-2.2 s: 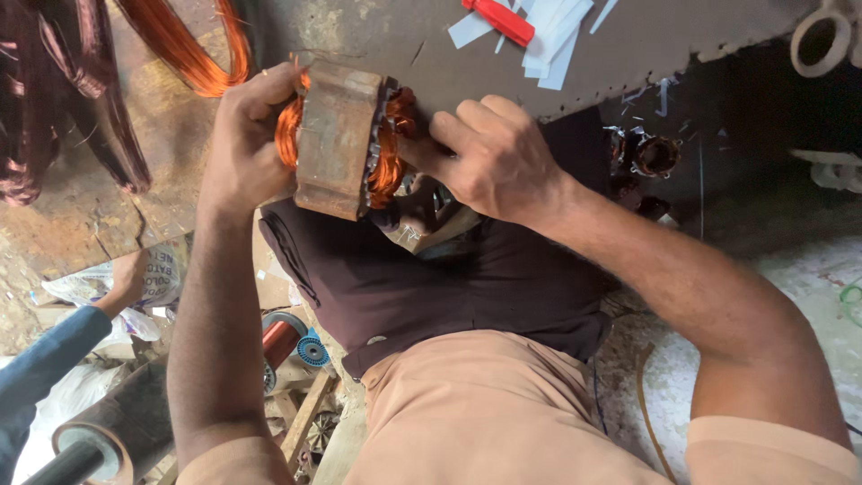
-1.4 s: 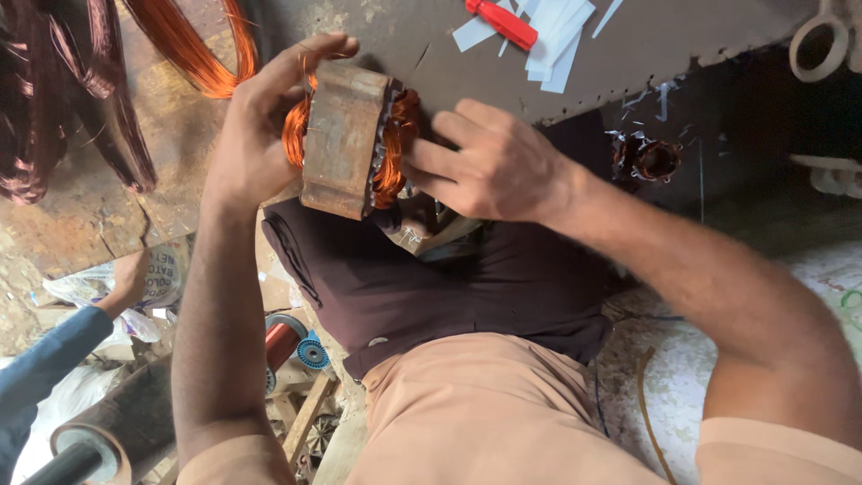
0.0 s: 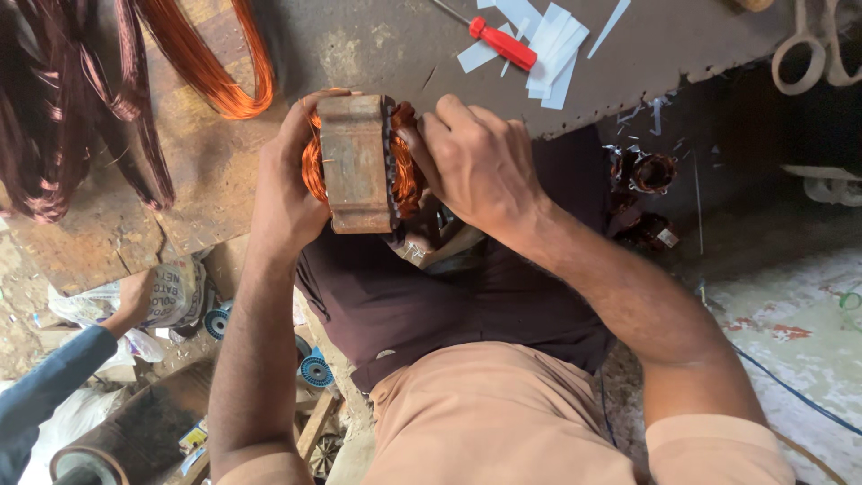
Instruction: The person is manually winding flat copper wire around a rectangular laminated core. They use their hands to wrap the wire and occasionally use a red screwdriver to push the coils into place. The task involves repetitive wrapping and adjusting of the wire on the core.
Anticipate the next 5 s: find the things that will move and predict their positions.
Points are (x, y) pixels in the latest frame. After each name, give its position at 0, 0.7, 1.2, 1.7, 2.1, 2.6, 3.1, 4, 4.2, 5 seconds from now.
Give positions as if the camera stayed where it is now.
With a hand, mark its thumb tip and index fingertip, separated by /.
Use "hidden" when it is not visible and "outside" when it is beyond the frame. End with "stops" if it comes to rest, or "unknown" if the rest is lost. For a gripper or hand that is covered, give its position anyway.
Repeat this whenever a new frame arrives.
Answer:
left hand: (367, 164)/(348, 94) (348, 142)/(272, 66) (330, 127)/(355, 101) (329, 124)/(344, 98) (323, 124)/(345, 98) (328, 124)/(343, 99) (334, 144)/(335, 65) (348, 131)/(336, 77) stops
right hand: (407, 135)/(435, 136) (414, 145)/(439, 136) (401, 126)/(426, 112) (411, 141)/(422, 112) (411, 134)/(422, 115) (404, 144)/(407, 124) (430, 151)/(430, 130) (427, 115)/(429, 101) (420, 104)/(419, 93) (443, 110)/(422, 95)

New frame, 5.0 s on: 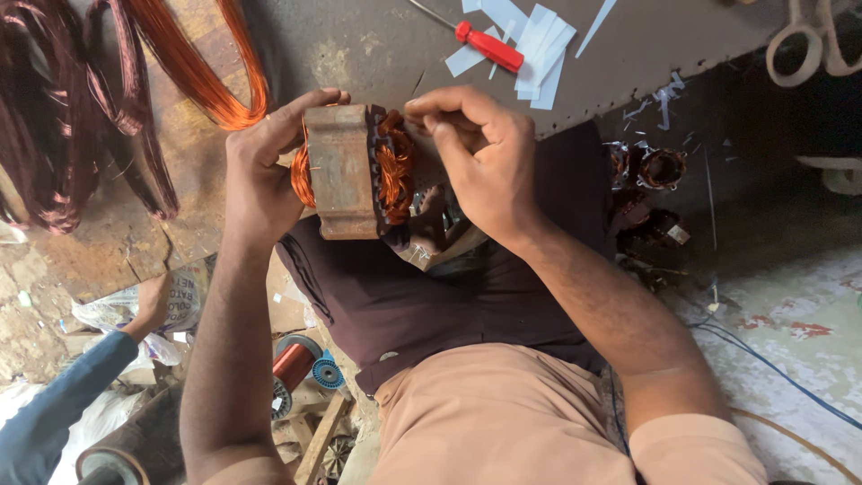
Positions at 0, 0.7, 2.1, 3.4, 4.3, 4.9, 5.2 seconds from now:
left hand: (346, 147)/(330, 89) (348, 152)/(332, 89) (343, 146)/(335, 98) (341, 141)/(334, 96) (340, 144)/(334, 99) (348, 145)/(343, 104) (330, 138)/(324, 80)
right hand: (434, 120)/(413, 106) (393, 143)/(391, 89) (392, 134)/(373, 77) (409, 146)/(410, 127) (408, 147)/(414, 137) (398, 133)/(382, 102) (443, 197)/(442, 176)

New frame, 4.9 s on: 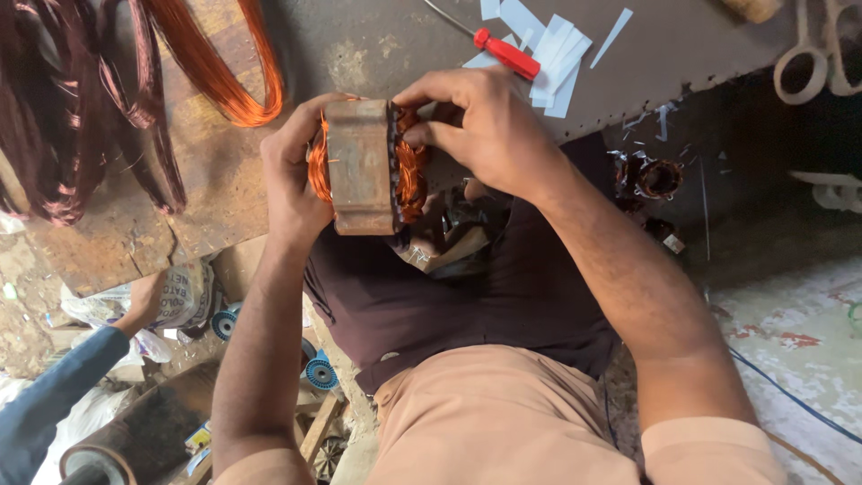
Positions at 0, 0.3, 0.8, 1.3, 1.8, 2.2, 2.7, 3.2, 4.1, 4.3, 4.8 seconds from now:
laminated stator core with copper windings: (362, 167) (368, 172) (388, 155) (379, 161) (378, 159) (378, 153) (381, 161) (381, 159) (370, 162) (367, 161) (359, 164)
left hand: (356, 140)/(352, 99) (338, 133)/(334, 73) (380, 155)/(379, 72) (373, 167)/(386, 41) (326, 108)/(339, 128) (351, 132)/(372, 144) (364, 130)/(360, 160) (369, 142)/(370, 166) (366, 154)/(374, 137) (353, 160)/(362, 138) (346, 164)/(359, 147)
right hand: (407, 129)/(392, 98) (452, 195)/(452, 174) (418, 170)/(406, 178) (431, 165)/(401, 81) (433, 174)/(446, 135) (427, 172)/(441, 129) (425, 175)/(437, 165) (434, 175)/(433, 155) (432, 167)/(425, 144) (418, 174)/(408, 148) (415, 174)/(412, 153)

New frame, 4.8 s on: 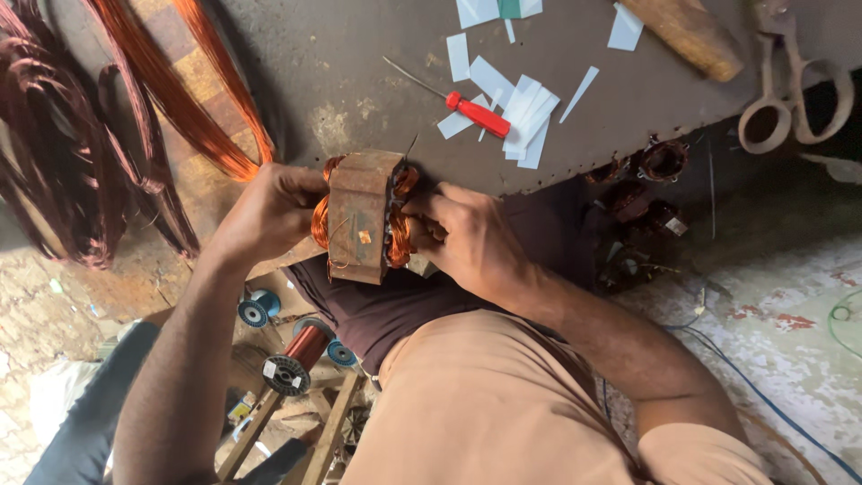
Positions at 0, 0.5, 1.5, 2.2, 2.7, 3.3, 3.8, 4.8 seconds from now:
left hand: (349, 213)/(361, 195) (344, 216)/(358, 183) (330, 207)/(335, 178) (338, 185)/(336, 166) (338, 185)/(339, 161) (344, 194)/(365, 194) (329, 202)/(351, 179) (337, 196)/(339, 165)
right hand: (415, 228)/(412, 208) (413, 219)/(415, 209) (411, 216)/(414, 208) (416, 249)/(407, 237) (423, 239)/(428, 227) (441, 248)/(424, 231) (413, 219)/(423, 214) (410, 219)/(414, 214)

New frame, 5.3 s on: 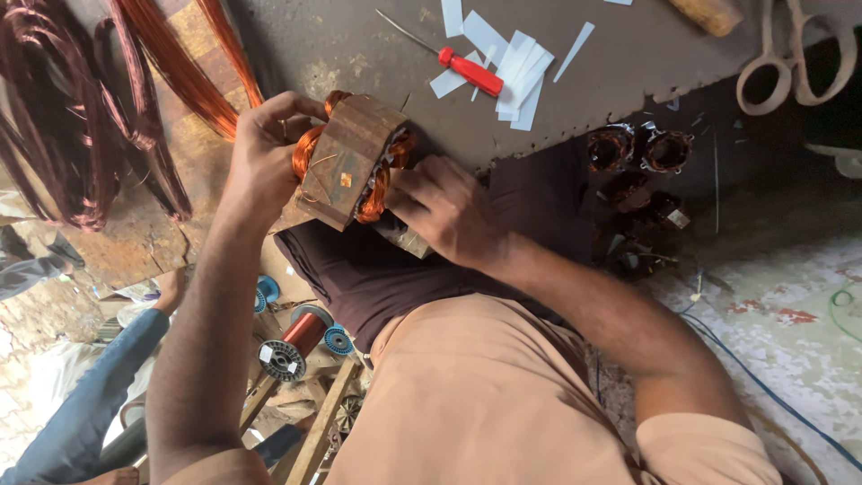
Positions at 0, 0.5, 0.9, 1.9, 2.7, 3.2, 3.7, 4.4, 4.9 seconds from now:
laminated stator core with copper windings: (347, 160) (353, 158) (350, 158) (360, 159) (365, 155) (345, 164) stops
white insulation paper strip: (528, 106) (528, 106) (528, 106) (528, 106) (528, 106) (500, 207) (443, 270) (421, 216) (406, 181)
left hand: (336, 134)/(334, 118) (340, 131)/(339, 111) (340, 130)/(339, 108) (355, 133)/(360, 109) (348, 135)/(355, 103) (386, 265)/(371, 249) (428, 279)/(433, 258) (213, 192)/(218, 191) (261, 161)/(263, 161)
right hand: (407, 211)/(394, 197) (405, 209)/(396, 197) (400, 213)/(394, 199) (400, 217)/(403, 208) (507, 162)/(527, 120) (513, 218)/(512, 191) (448, 280)/(452, 265) (417, 189)/(426, 182) (408, 193)/(415, 184)

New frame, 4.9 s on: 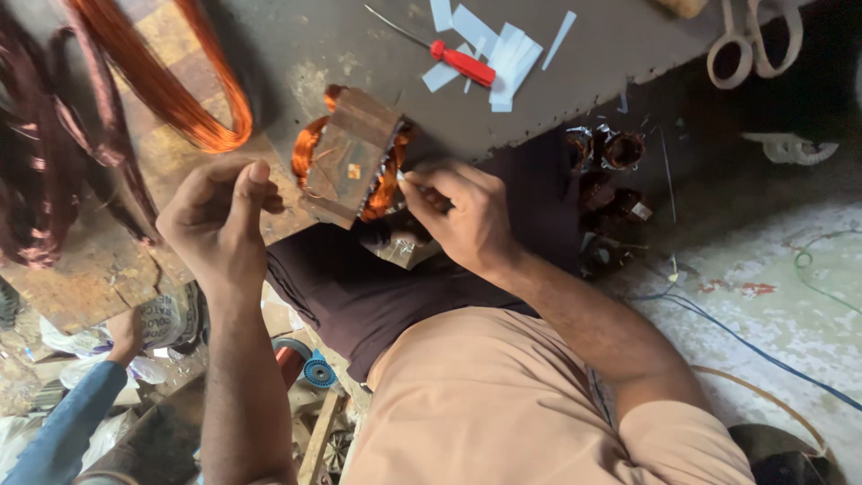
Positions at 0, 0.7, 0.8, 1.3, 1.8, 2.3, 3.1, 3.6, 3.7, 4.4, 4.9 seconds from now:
laminated stator core with copper windings: (350, 156) (349, 162) (346, 164) (345, 168) (350, 173) (349, 175) (351, 173) (346, 167) (346, 162) (346, 166) (356, 182)
left hand: (257, 165)/(258, 166) (312, 132)/(310, 122) (319, 141)/(316, 119) (327, 144)/(326, 128) (335, 148)/(334, 131) (332, 147)/(331, 131) (332, 144)/(336, 126) (333, 142)/(334, 121) (333, 143)/(334, 118) (334, 148)/(332, 122) (417, 135)/(363, 112)
right hand: (406, 186)/(412, 177) (402, 187)/(411, 181) (400, 191)/(409, 185) (397, 190)/(405, 185) (398, 191)/(403, 186) (410, 194)/(398, 184) (408, 179)/(396, 186) (413, 184)/(398, 188) (422, 189)/(396, 185) (414, 196)/(395, 186) (398, 215)/(389, 201)

